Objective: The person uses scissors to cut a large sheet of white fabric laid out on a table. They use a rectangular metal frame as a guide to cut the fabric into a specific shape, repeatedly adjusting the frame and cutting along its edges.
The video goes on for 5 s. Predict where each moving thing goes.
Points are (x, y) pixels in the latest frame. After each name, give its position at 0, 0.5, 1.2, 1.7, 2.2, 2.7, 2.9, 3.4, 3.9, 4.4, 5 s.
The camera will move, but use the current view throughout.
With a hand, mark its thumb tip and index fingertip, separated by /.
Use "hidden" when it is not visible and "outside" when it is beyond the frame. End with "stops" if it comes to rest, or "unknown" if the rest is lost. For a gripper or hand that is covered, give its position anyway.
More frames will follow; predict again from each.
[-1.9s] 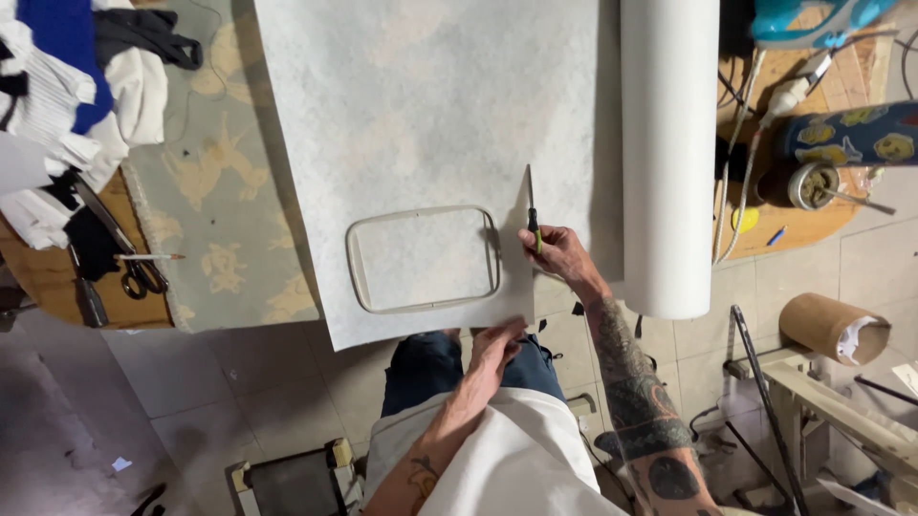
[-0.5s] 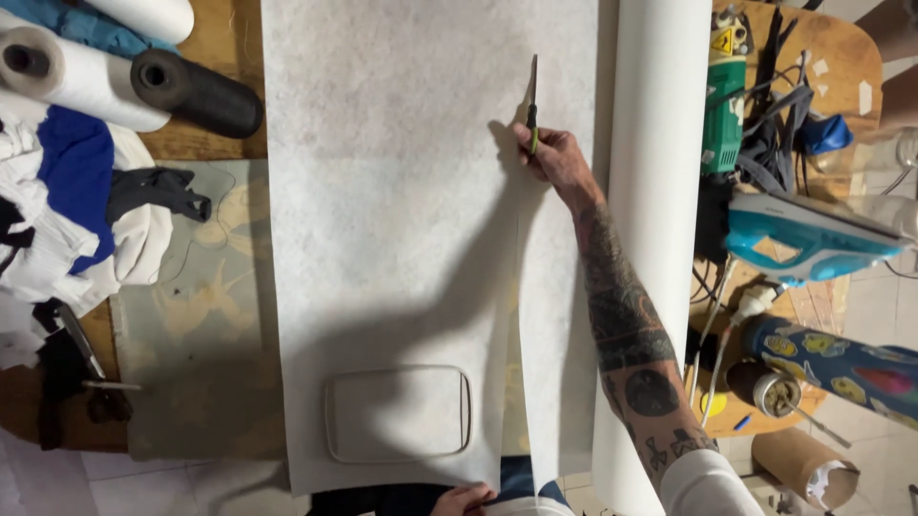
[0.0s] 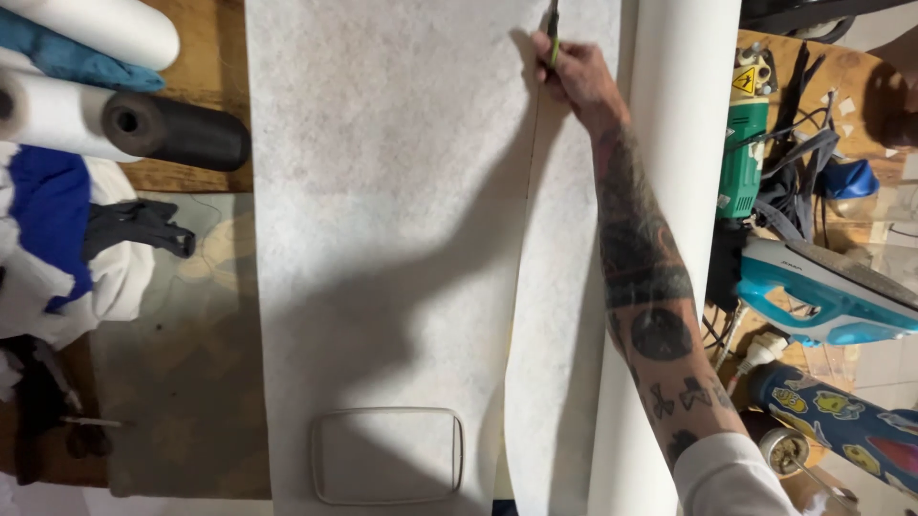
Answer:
green-handled scissors: (552, 26) (525, 83) (463, 407) (365, 461) (121, 247) (227, 337) (147, 431) outside hidden hidden hidden
rectangular hoop frame: (387, 457) (387, 457) (416, 426) (400, 495) (404, 455) (408, 423) stops
white fabric sheet: (406, 245) (416, 247) (452, 203) (281, 309) (245, 394) (201, 406) (217, 393) (126, 435) outside outside outside
right hand: (533, 38)/(542, 71) (530, 124)/(514, 99) (477, 428)/(476, 394) (323, 481)/(350, 418) (105, 284)/(97, 202) (227, 356)/(222, 333) (143, 430)/(131, 418) outside unknown

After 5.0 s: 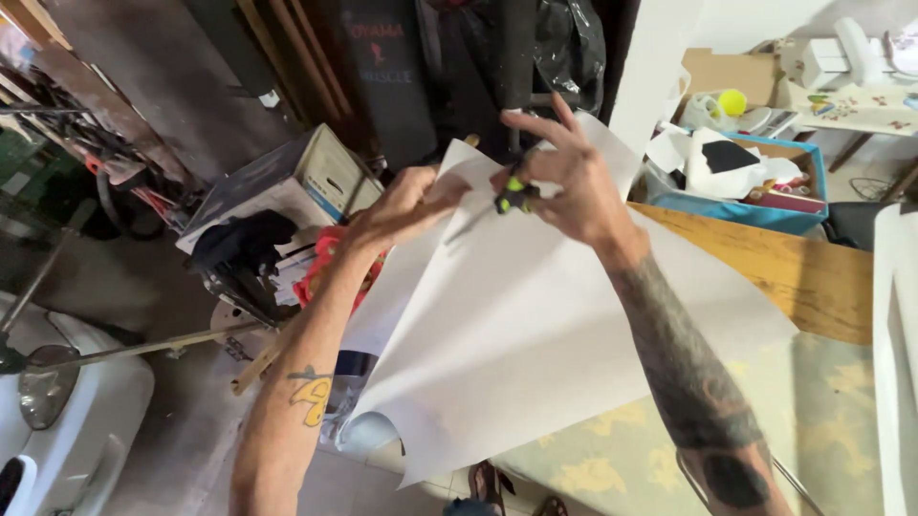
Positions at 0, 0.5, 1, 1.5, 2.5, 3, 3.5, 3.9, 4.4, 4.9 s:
green-handled scissors: (502, 202) (529, 163) (515, 195) (508, 210) (649, 432) (762, 466) outside outside outside outside
rectangular hoop frame: (749, 490) (749, 490) (749, 490) (749, 490) (749, 490) (726, 482) outside outside outside outside
white fabric sheet: (552, 322) (562, 317) (423, 290) (356, 279) (385, 300) stops
white fabric sheet: (402, 280) (358, 340) hidden hidden hidden hidden hidden hidden hidden hidden
white fabric sheet: hidden hidden hidden hidden hidden hidden hidden outside outside (803, 406)
left hand: (460, 194)/(451, 208) (409, 350)/(401, 334) (208, 292)/(202, 283) (245, 185)/(254, 173) (443, 335)/(442, 314) (701, 421)/(697, 415) (723, 366)/(713, 358) (862, 437)/(853, 452) (793, 400)/(779, 407) (644, 398)/(631, 397)
right hand: (512, 192)/(508, 188) (524, 163)/(530, 169) unknown

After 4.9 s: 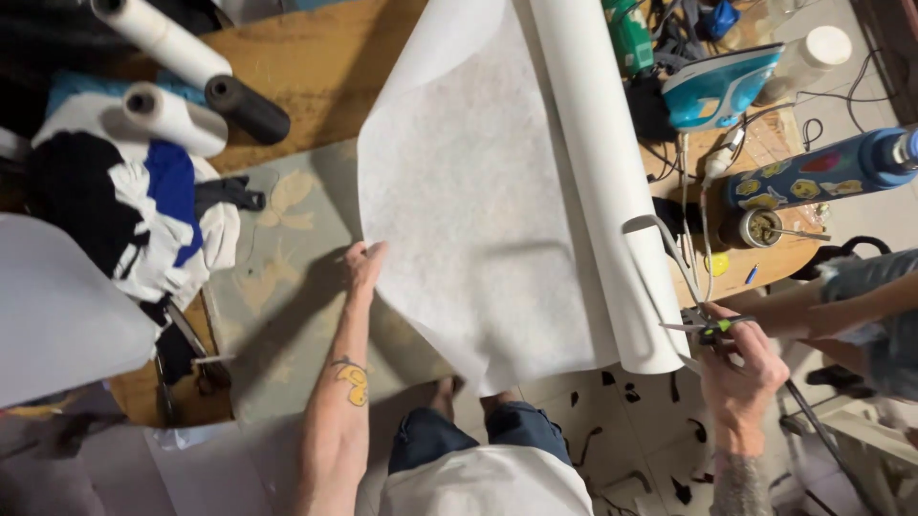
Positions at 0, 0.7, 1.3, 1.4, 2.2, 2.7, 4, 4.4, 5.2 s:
green-handled scissors: (709, 327) (497, 254) (647, 183) (644, 181) (620, 167) (582, 129) (641, 171) (645, 153) (661, 219)
rectangular hoop frame: (671, 287) (476, 300) (459, 288) stops
white fabric sheet: (473, 201) (462, 176) (461, 140) (447, 150) (495, 37) (495, 37) (455, 154) (437, 168) (441, 159)
large white fabric roll: (605, 172) (605, 172) (608, 146) (601, 151) (562, 138) (461, 151) (607, 150) (605, 156) (608, 142)
left hand: (382, 250)/(376, 253) (387, 243)/(369, 242) (358, 212)/(353, 217) (352, 226)/(342, 231) (585, 156)/(563, 181) (492, 207)/(489, 232) (364, 176)/(361, 155) (332, 168)/(324, 150) (362, 291)/(333, 274)
right hand: (696, 328)/(705, 317) (505, 269)/(497, 254) (614, 193)/(647, 179) (615, 192)/(648, 178) (596, 184)/(620, 156) (572, 137)/(585, 113) (609, 184)/(652, 156) (613, 165)/(655, 149) (629, 228)/(671, 216)

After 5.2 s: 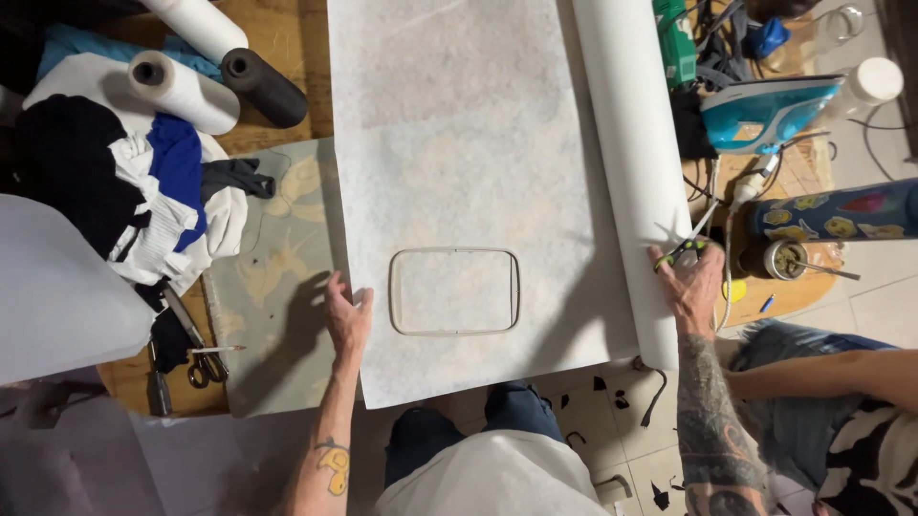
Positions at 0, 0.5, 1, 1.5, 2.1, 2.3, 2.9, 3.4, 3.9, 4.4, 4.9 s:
green-handled scissors: (686, 245) (680, 260) (672, 284) (516, 316) (518, 322) (515, 323) (522, 328) (520, 331) (521, 333) (535, 335) (584, 414)
rectangular hoop frame: (455, 291) (455, 291) (455, 291) (452, 313) (452, 321) (450, 320) (453, 325) (452, 332) (452, 335) (461, 329) (461, 329)
white fabric sheet: (466, 165) (452, 175) (460, 201) (468, 231) (468, 231) (468, 231) (468, 231) (462, 197) (461, 207) (457, 213) (453, 223)
large white fabric roll: (635, 158) (642, 172) (646, 203) (656, 244) stops
left hand: (369, 291)/(340, 271) (343, 250)/(337, 254) (358, 286)/(342, 271) (399, 348)/(391, 342) (400, 360)/(393, 356) (399, 361)/(391, 358) (381, 300)/(365, 291) (331, 141)/(334, 116) (366, 176)/(354, 147) (385, 206)/(352, 166) (400, 345)/(378, 311)
right hand: (651, 251)/(695, 243) (642, 270)/(696, 256) (633, 287)/(689, 270) (516, 329)/(519, 316) (514, 337)/(525, 326) (518, 338)/(522, 326) (508, 342)/(523, 327) (515, 345)/(524, 333) (514, 346)/(523, 334) (531, 353)/(538, 344) (571, 438)/(579, 424)

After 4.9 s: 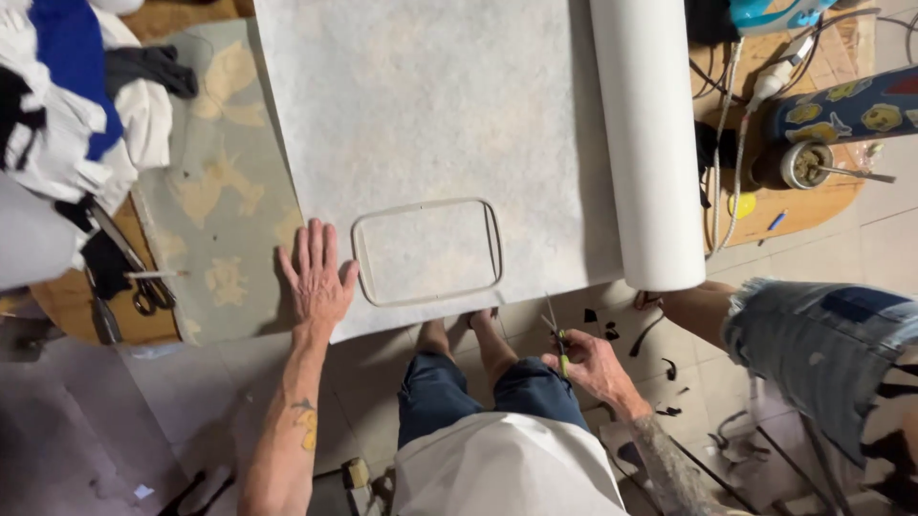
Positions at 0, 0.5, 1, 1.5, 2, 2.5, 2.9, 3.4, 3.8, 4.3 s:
green-handled scissors: (558, 338) (563, 361) (558, 347) (551, 337) (551, 328) (552, 328) (553, 327) stops
white fabric sheet: (423, 129) (423, 129) (424, 164) (421, 167) (421, 165) stops
left hand: (358, 267)/(331, 228) (418, 301)/(402, 290) (530, 296)/(521, 299) (534, 294)/(524, 296) (539, 289)/(527, 292) (540, 291)/(529, 294) stops
right hand: (542, 363)/(553, 350) (551, 375)/(563, 377) (543, 363)/(555, 376) (539, 354)/(551, 369) (540, 343)/(550, 359) (542, 344)/(554, 359) stops

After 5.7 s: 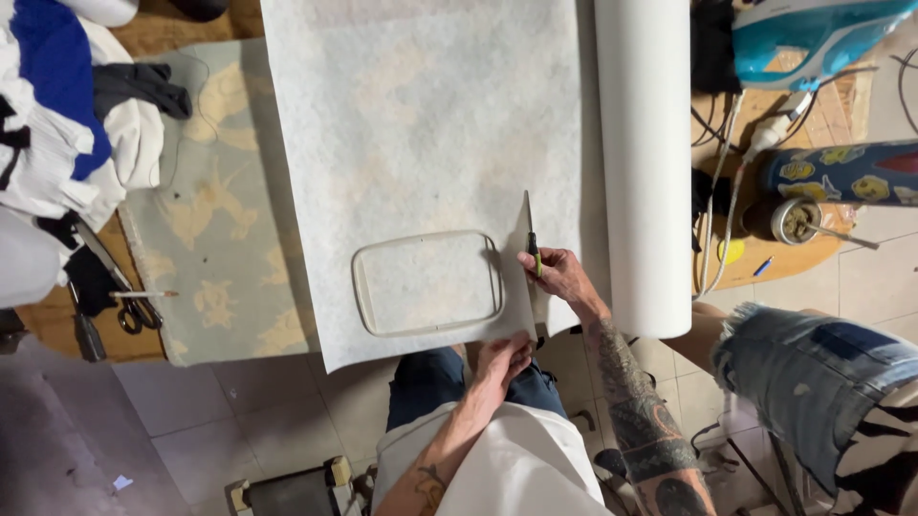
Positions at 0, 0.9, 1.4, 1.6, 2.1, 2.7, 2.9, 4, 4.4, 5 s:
green-handled scissors: (532, 241) (523, 115) (517, 12) outside outside outside outside outside outside (486, 274)
rectangular hoop frame: (427, 282) (427, 282) (427, 282) (427, 282) (427, 282) (427, 282) (427, 282) (427, 282) (427, 282) (421, 300)
white fabric sheet: (409, 151) (395, 81) (385, 53) (387, 48) (388, 43) (383, 42) (383, 41) (386, 43) (376, 26) (392, 90)
left hand: (530, 335)/(527, 340) (329, 136)/(287, 109) (332, 136)/(288, 107) (331, 135)/(286, 106) (332, 132)/(285, 103) (330, 138)/(282, 105) (330, 135)/(281, 104) (332, 148)/(285, 117) (322, 127)/(278, 102) (332, 289)/(322, 286)
right hand: (515, 255)/(529, 279) (503, 129)/(519, 157) (494, 27)/(511, 63) outside/(509, 20) outside outside outside outside (485, 16)/outside (499, 294)/(490, 269)

